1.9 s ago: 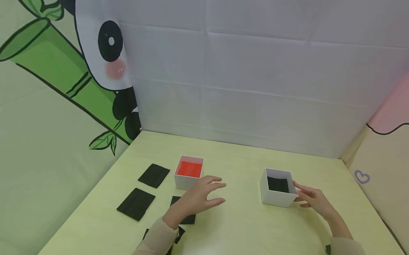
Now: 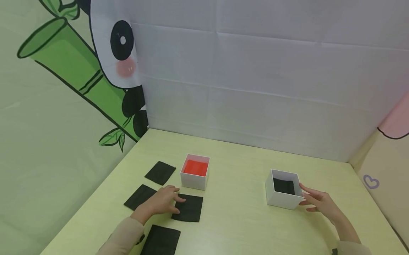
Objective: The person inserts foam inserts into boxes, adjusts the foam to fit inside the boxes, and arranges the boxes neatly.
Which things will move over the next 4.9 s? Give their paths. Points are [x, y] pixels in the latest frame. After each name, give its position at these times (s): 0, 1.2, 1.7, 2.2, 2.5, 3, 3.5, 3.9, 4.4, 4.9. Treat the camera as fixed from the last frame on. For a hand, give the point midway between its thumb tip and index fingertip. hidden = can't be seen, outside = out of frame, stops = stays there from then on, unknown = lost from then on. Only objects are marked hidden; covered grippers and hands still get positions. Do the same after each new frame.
black foam square: [188, 208] [189, 207] [190, 206] [195, 207] [201, 206] [213, 203] [227, 200] [236, 196] [248, 191] [256, 186]
left hand: [177, 206] [176, 208] [176, 206] [178, 203] [184, 201] [196, 196] [209, 192] [218, 190] [228, 182] [238, 178]

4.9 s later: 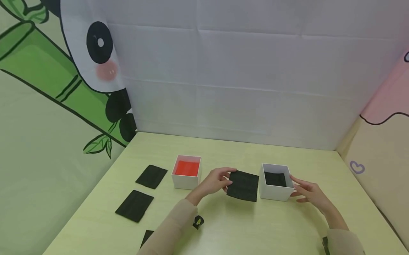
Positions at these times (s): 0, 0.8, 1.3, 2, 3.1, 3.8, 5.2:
black foam square: [243, 186] [255, 173] [263, 171] [273, 174] [276, 176] [275, 177] [277, 179]
left hand: [229, 176] [241, 166] [249, 163] [259, 166] [262, 173] [265, 182] [264, 188]

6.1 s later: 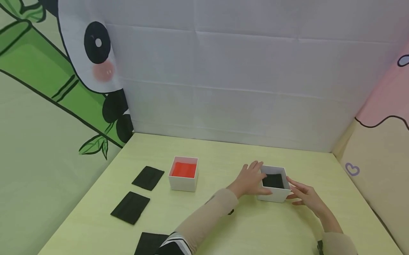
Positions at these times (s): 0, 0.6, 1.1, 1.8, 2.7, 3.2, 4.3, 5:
left hand: [263, 184] [262, 182] [254, 185] [246, 190] [228, 191] [211, 192] [183, 211] [168, 230]

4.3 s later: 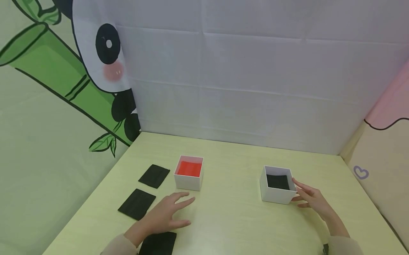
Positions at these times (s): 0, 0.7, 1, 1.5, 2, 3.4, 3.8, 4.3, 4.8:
black foam square: [158, 244] [158, 244] [158, 244] [158, 244] [155, 246] [169, 228] [176, 228] [191, 227] [204, 221]
left hand: [188, 209] [173, 227] [167, 232] [163, 236] [160, 240] [170, 212] [176, 214] [185, 214] [194, 209]

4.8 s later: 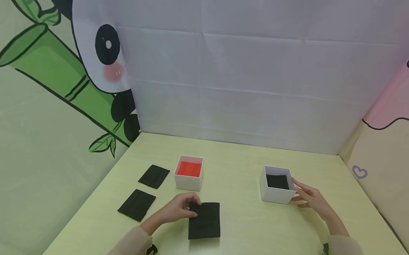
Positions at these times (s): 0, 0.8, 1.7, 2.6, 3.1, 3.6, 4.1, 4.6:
black foam square: [204, 220] [221, 210] [242, 196] [267, 179] [272, 175] [278, 174] stops
left hand: [194, 209] [209, 200] [228, 190] [250, 173] [257, 169] [264, 167] stops

